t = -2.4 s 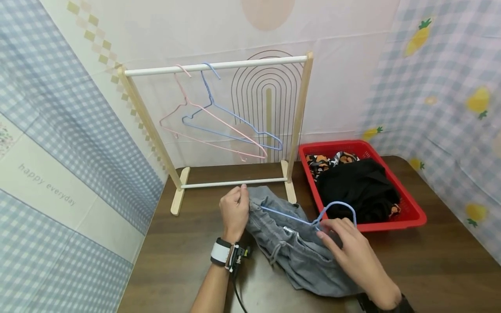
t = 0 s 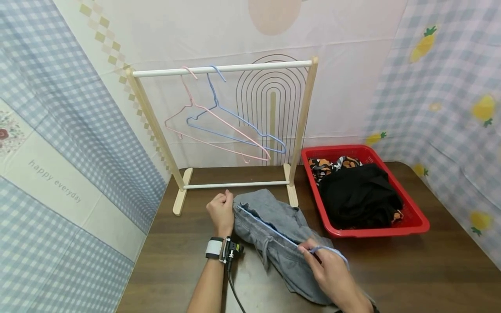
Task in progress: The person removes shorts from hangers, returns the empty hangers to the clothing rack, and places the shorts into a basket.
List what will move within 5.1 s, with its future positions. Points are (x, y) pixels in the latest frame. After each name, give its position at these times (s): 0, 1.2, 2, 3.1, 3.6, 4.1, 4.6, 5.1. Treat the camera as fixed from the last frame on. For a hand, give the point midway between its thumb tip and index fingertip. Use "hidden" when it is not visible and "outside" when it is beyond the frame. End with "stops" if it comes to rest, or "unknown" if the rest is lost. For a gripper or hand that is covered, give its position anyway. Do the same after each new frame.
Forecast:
gray shorts: (279, 243) (285, 249) (291, 249) stops
blue wire hanger: (301, 249) (302, 233) (302, 213) (300, 190) (292, 173) (279, 161) (288, 155) (280, 144)
left hand: (229, 200) (255, 194) (283, 203) (306, 208) (298, 192) (292, 178) (296, 170) (294, 161)
right hand: (301, 251) (308, 228) (310, 202) (308, 185) (308, 206) (315, 210) (326, 202) (324, 180)

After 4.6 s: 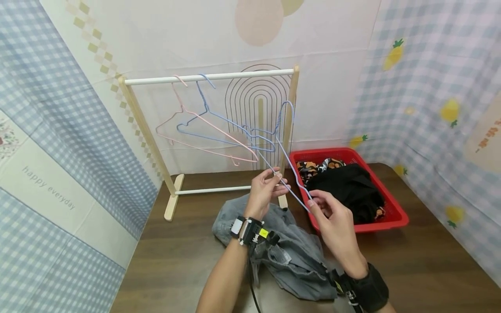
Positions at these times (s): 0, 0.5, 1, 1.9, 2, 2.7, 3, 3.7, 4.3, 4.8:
blue wire hanger: (274, 156) (266, 146) (260, 137) (258, 129) (259, 128) (258, 119) (258, 120) (263, 128) stops
left hand: (283, 171) (280, 163) (275, 156) (269, 144) (270, 143) (269, 134) (271, 135) (275, 142) (273, 147) (270, 159)
right hand: (310, 199) (307, 177) (302, 151) (303, 136) (304, 135) (303, 129) (308, 137) (320, 151) (317, 153) (320, 159)

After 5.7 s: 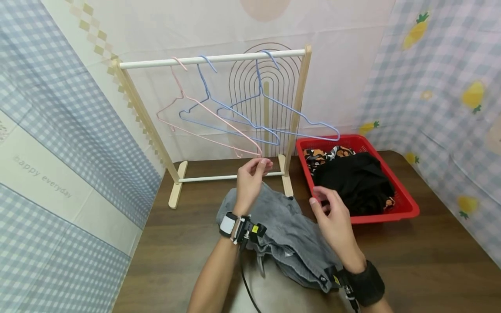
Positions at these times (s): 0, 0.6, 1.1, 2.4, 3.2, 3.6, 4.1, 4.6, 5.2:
gray shorts: (282, 233) (282, 233) (278, 231) (271, 233) (262, 234) (266, 235) (269, 232) (279, 219) (303, 197)
left hand: (270, 160) (258, 167) (257, 176) (264, 202) (266, 215) (271, 219) (275, 217) (281, 204) (300, 178)
right hand: (314, 194) (313, 225) (307, 240) (288, 249) (281, 240) (284, 235) (287, 228) (295, 213) (321, 192)

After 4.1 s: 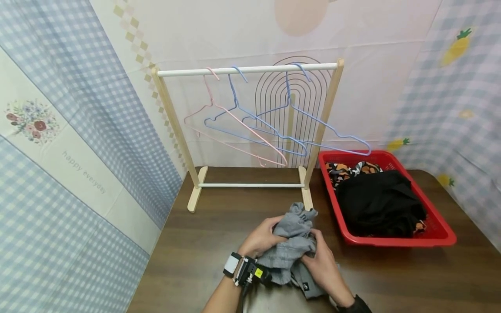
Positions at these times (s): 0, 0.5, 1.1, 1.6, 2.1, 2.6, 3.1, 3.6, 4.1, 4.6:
gray shorts: (291, 245) (303, 233) (330, 213) (362, 198) (376, 188) (379, 182) (374, 190) stops
left hand: (294, 229) (301, 216) (324, 191) (351, 175) (365, 168) (371, 166) (360, 173) (353, 182) (353, 187) (356, 189)
right hand: (306, 241) (316, 227) (346, 207) (381, 188) (396, 172) (397, 168) (391, 180) (382, 186) (382, 204) (389, 210)

